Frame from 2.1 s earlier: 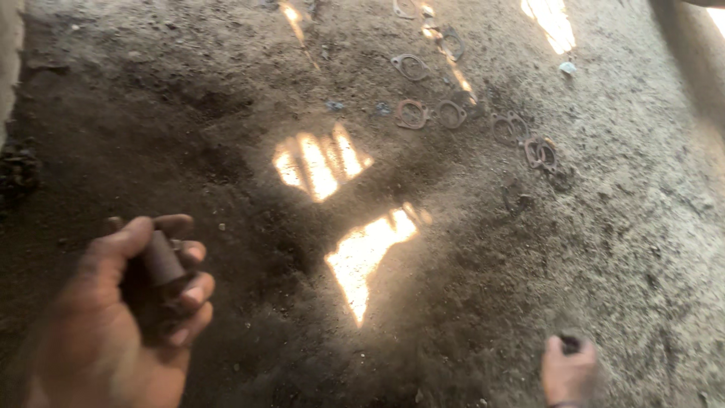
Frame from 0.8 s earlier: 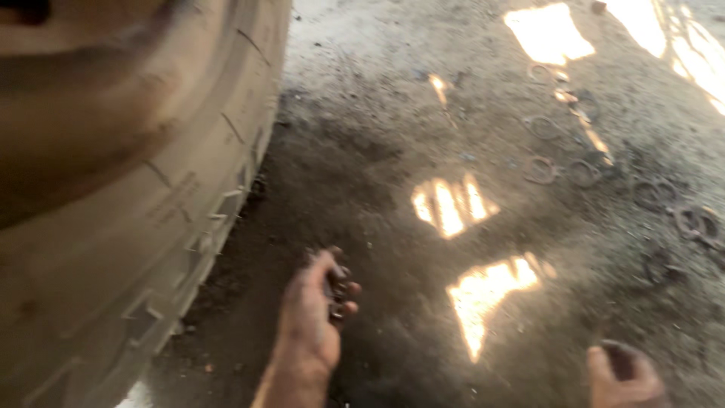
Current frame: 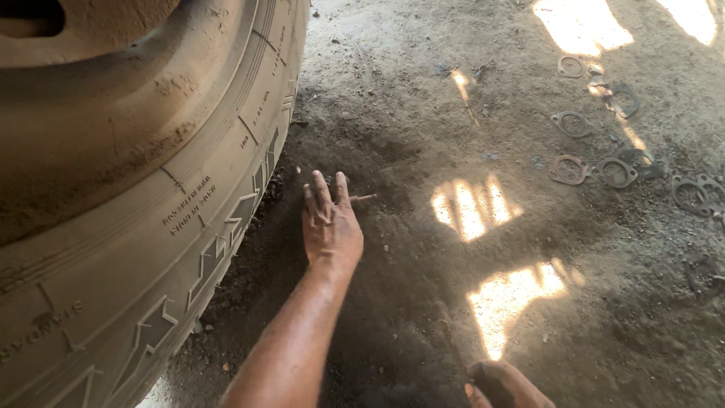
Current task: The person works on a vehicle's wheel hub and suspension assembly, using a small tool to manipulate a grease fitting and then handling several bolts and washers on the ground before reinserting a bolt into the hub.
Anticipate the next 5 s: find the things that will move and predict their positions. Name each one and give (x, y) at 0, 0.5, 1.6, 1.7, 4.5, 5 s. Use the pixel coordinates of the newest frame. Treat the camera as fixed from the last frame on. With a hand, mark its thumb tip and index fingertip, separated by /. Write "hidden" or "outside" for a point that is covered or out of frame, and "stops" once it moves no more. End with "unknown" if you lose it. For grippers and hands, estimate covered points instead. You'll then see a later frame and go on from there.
flat metal file: (468, 365) (467, 364) (467, 366) (461, 354) hidden (417, 137)
left hand: (341, 208)/(336, 162) (303, 191)/(289, 159) (315, 213)/(314, 216) (328, 226)/(330, 229) (359, 241)/(355, 237) unknown
right hand: (472, 380)/(475, 366) (471, 379)/(475, 365) (459, 380)/(465, 364) (463, 374)/(467, 360) (435, 163)/(433, 145) (480, 115)/(493, 78)

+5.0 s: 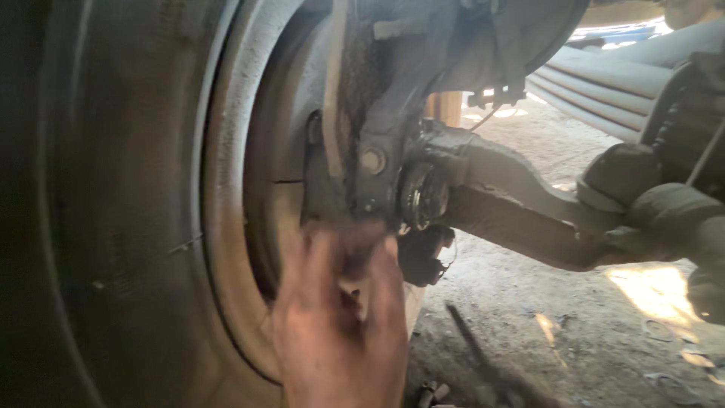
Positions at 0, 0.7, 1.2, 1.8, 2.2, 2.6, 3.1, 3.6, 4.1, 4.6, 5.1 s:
flat metal file: (485, 363) (435, 199) (420, 187) (412, 191) (395, 208) (398, 202) (449, 184) (397, 200) (404, 202) (399, 193) (387, 181)
left hand: (384, 253)/(376, 238) (342, 205)/(339, 180) (336, 231)/(336, 192) (344, 246)/(334, 190) (344, 249)/(331, 193) (347, 251)/(332, 192) (348, 261)/(331, 195) (344, 256)/(329, 194) stops
right hand: (521, 358)/(527, 339) (425, 207)/(441, 176) (413, 202)/(423, 178) (414, 227)/(421, 201) (393, 226)/(397, 197) (392, 199)/(399, 172) (456, 217)/(446, 213) (400, 202)/(397, 190) (403, 202)/(399, 191) (400, 194)/(399, 193) (391, 185)/(395, 183)

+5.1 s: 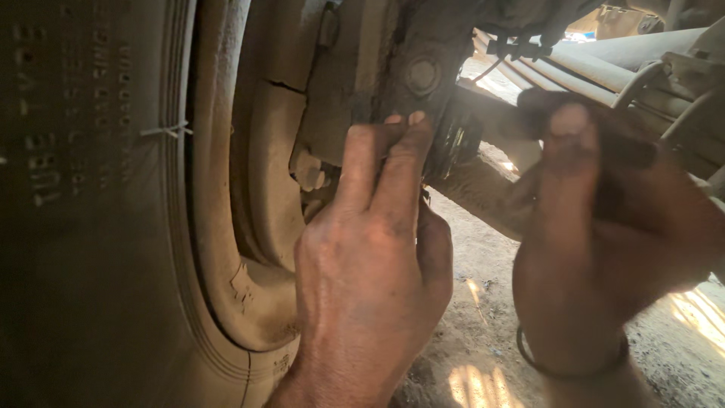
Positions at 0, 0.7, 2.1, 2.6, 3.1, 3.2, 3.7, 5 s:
flat metal file: (544, 121) (537, 128) (513, 160) (524, 151) (543, 150) (546, 139) (559, 131) (536, 118)
left hand: (416, 217)/(411, 126) (421, 213)/(408, 125) (415, 222)/(408, 123) (411, 224)/(404, 130) (403, 224)/(403, 133) (404, 227)/(402, 132) (403, 226)/(402, 129) (404, 232)/(410, 128)
right hand: (568, 125)/(542, 126) (598, 118)/(555, 119) (510, 153)/(511, 154) (520, 163)/(526, 140) (519, 154)/(541, 144) (534, 146)/(560, 136) (522, 135)/(543, 123) (503, 137)/(504, 122)

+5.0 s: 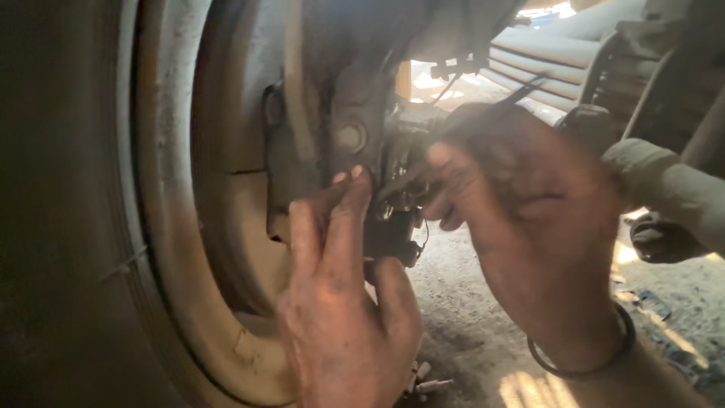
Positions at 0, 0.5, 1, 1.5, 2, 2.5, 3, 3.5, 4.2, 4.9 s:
flat metal file: (459, 141) (440, 167) (456, 215) (421, 227) (432, 268) (431, 245) (439, 164) (467, 200) (464, 190) (512, 186)
left hand: (378, 264)/(356, 173) (365, 264)/(356, 175) (358, 257)/(351, 181) (355, 259)/(357, 176) (350, 257)/(353, 182) (352, 269)/(358, 181) (352, 265)/(357, 182) (360, 259)/(354, 186) (389, 263)/(368, 170) (381, 258)/(366, 172)
right hand: (434, 164)/(434, 150) (417, 196)/(414, 172) (424, 215)/(437, 190) (407, 259)/(423, 238) (426, 286)/(428, 254) (422, 263)/(430, 233) (451, 194)/(450, 166) (482, 220)/(470, 202) (480, 232)/(479, 194) (515, 204)/(498, 182)

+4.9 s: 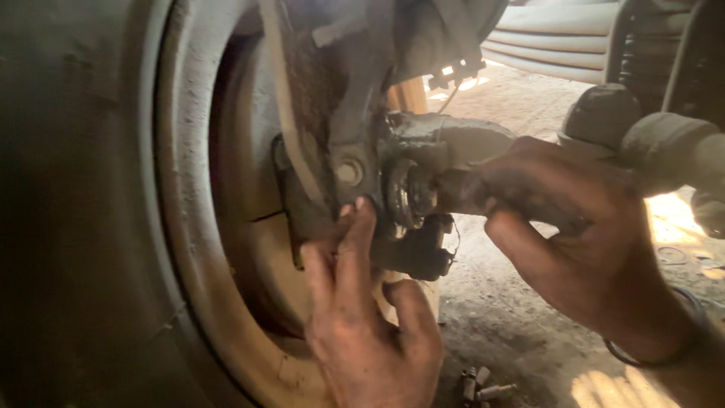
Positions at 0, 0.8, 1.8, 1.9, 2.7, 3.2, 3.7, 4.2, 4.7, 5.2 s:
flat metal file: (498, 197) (512, 198) (500, 189) (538, 167) (533, 197) (517, 162) (525, 189) (486, 194) (516, 182) (504, 148)
left hand: (385, 281)/(360, 207) (381, 280)/(360, 208) (387, 270)/(359, 211) (390, 283)/(364, 214) (414, 292)/(368, 198) (397, 287)/(368, 206) (385, 286)/(364, 209) (391, 285)/(367, 206) (387, 281)/(366, 207) (384, 286)/(365, 211)
right hand: (504, 213)/(484, 196) (532, 207)/(519, 199) (512, 196)/(507, 200) (545, 181)/(538, 181) (521, 207)/(513, 179) (533, 188)/(525, 188) (507, 195)/(486, 180) (493, 215)/(471, 193) (501, 193)/(475, 186) (480, 160)/(460, 156)

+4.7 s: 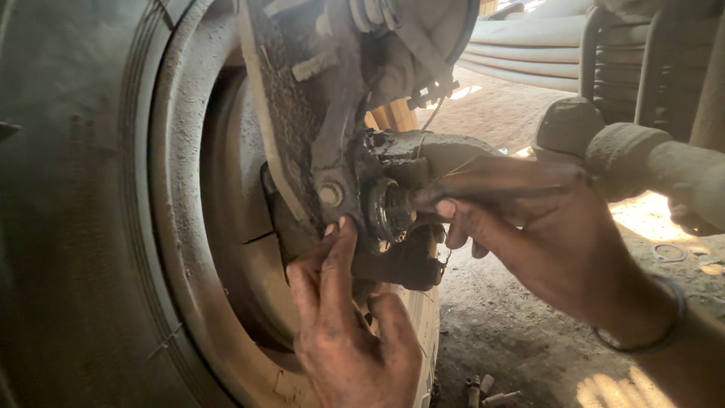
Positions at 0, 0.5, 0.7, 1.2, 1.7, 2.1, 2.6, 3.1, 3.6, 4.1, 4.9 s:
flat metal file: (470, 197) (459, 168) (449, 200) (447, 219) (491, 196) (471, 199) (458, 213) (426, 274) (437, 272) (428, 251) (436, 244)
right hand: (458, 208)/(437, 202) (439, 179)/(422, 176) (427, 213)/(408, 201) (430, 239)/(419, 213) (456, 222)/(449, 212) (445, 214)/(436, 198) (429, 228)/(420, 192) (420, 281)/(412, 237) (439, 292)/(426, 255) (424, 274)/(416, 246) (432, 247)/(429, 219)

